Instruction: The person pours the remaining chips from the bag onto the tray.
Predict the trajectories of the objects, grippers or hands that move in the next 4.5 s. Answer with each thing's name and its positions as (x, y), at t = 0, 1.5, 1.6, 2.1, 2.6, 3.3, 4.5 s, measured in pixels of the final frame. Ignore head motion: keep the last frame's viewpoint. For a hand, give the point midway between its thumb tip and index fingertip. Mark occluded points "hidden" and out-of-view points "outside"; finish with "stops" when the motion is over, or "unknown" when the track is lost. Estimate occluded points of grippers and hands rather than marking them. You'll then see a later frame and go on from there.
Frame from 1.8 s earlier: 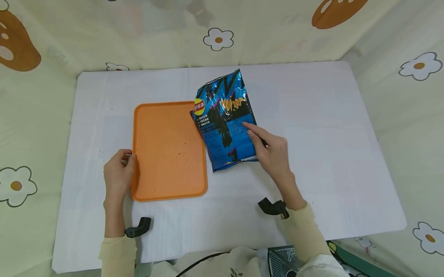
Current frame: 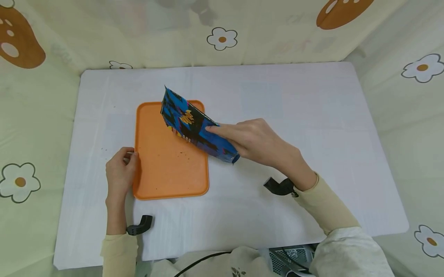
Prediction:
blue chip bag: (196, 127) (197, 136) (196, 132) (197, 135) (200, 133) stops

